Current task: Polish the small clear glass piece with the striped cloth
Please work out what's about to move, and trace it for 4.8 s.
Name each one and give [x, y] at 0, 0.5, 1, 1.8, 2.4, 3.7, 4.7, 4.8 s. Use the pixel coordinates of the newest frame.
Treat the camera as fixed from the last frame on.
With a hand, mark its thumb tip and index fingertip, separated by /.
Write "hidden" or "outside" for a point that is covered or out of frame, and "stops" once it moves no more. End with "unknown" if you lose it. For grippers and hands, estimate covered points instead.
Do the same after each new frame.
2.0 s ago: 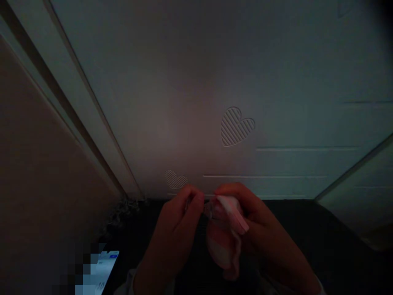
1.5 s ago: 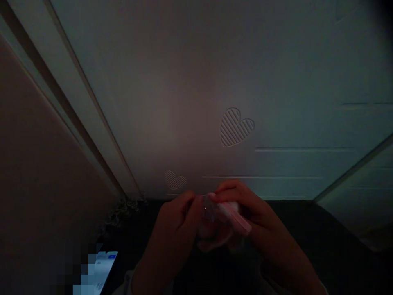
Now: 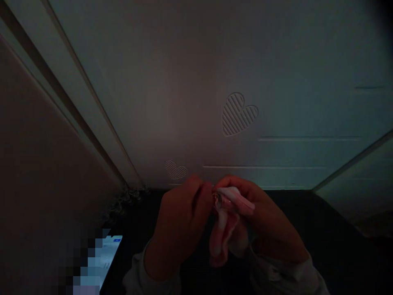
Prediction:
small clear stemmed glass: [215, 197] [207, 187] [206, 194] [209, 189] [207, 190] [212, 189] [220, 194] [223, 197]
pink and white striped cloth: [228, 218] [222, 201] [227, 204] [229, 198] [229, 200] [238, 208] [246, 217] [243, 228]
left hand: [205, 185]/[202, 206] [201, 175]/[193, 202] [208, 191]/[198, 206] [208, 182]/[203, 192] [209, 185]/[204, 183] [218, 189]/[216, 187] [238, 207]/[232, 194] [240, 210]/[235, 202]
right hand: [214, 200]/[215, 199] [213, 195]/[212, 184] [218, 202]/[221, 187] [219, 190]/[220, 182] [218, 194]/[219, 186] [229, 203]/[223, 195] [222, 206]/[232, 208] [221, 211]/[229, 214]

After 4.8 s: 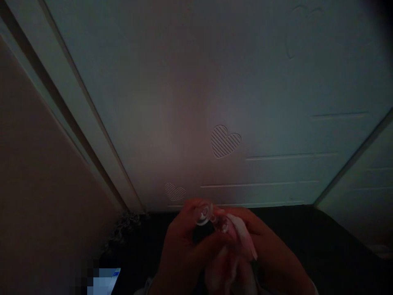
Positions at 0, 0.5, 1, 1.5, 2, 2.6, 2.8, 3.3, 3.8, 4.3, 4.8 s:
small clear stemmed glass: [215, 220] [217, 228] [213, 208] [208, 208] [222, 198] [214, 197] [206, 204] [210, 218] [202, 219] [204, 223] [203, 227]
pink and white striped cloth: [235, 250] [241, 260] [226, 243] [223, 237] [228, 245] [231, 238] [228, 237] [216, 227] [215, 233] [216, 232] [217, 254]
left hand: [229, 232]/[225, 225] [231, 240]/[235, 225] [216, 216]/[216, 211] [209, 210]/[211, 206] [196, 200]/[196, 190] [197, 206]/[191, 187] [194, 205]/[187, 184] [199, 204]/[197, 210] [197, 202]/[197, 219] [201, 214]/[203, 220] [200, 219]/[204, 221]
right hand: [214, 234]/[222, 237] [214, 240]/[213, 245] [212, 226]/[217, 226] [213, 221]/[224, 227] [219, 213]/[214, 210] [214, 213]/[217, 226] [211, 217]/[217, 233] [204, 219]/[203, 215] [210, 223]/[204, 217] [211, 226]/[205, 219] [206, 235]/[200, 233]

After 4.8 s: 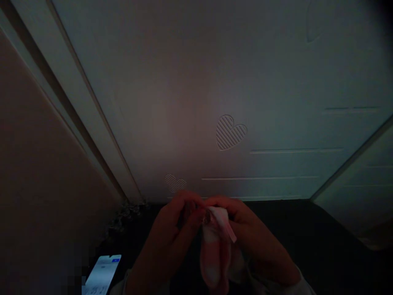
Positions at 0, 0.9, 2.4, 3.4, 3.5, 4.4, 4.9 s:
small clear stemmed glass: [204, 216] [200, 198] [206, 195] stops
pink and white striped cloth: [218, 242] [214, 212] [220, 222] [218, 212] [219, 213] [222, 214] [222, 218]
left hand: [202, 208]/[206, 210] [199, 188]/[197, 204] [209, 193]/[213, 190] [206, 191]/[203, 189] [205, 190]/[203, 189] stops
right hand: [207, 224]/[201, 221] [218, 209]/[203, 199] [210, 208]/[204, 209] [216, 212]/[206, 201] [216, 213]/[207, 200] [214, 210]/[211, 200] [212, 213]/[209, 197]

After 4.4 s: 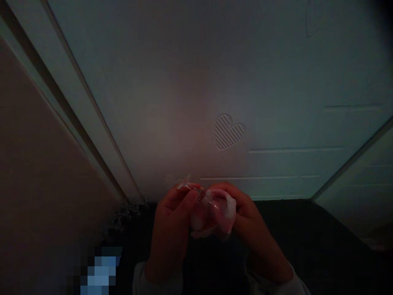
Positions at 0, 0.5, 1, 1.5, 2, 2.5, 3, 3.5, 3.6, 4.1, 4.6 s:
pink and white striped cloth: [217, 214] [217, 218] [219, 224] [220, 218] [218, 220] [218, 221] [216, 233] [214, 231] [214, 231] [214, 227] [216, 211]
left hand: [198, 188]/[197, 189] [199, 187]/[198, 188] [208, 195]/[206, 198] [210, 196]/[208, 195] [210, 195]/[208, 194] [209, 195]/[208, 195] [209, 196]/[204, 196] [209, 196]/[204, 196] [210, 197]/[205, 197] [208, 196]/[205, 194] [204, 193]/[206, 193]
right hand: [209, 210]/[206, 200] [207, 213]/[204, 197] [205, 210]/[208, 201] [203, 206]/[211, 198] [204, 208]/[208, 199] [203, 208]/[207, 199] [202, 211]/[209, 212] [203, 208]/[201, 211] [204, 209]/[202, 212] [205, 213]/[201, 211] [207, 201]/[215, 191]

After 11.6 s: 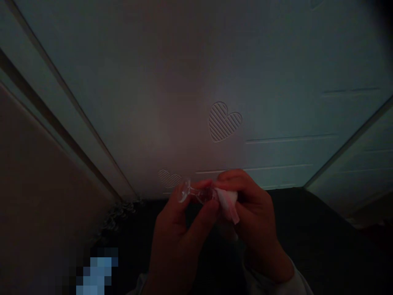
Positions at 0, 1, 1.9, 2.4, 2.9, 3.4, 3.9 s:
left hand: [213, 198]/[215, 184] [215, 196]/[214, 189] [211, 196]/[201, 194] [214, 196]/[206, 191] stops
right hand: [219, 196]/[213, 192] [217, 196]/[220, 195] [219, 195]/[213, 192] [218, 195]/[220, 196] [216, 196]/[220, 196] [220, 197]/[212, 191] [221, 196]/[209, 188]

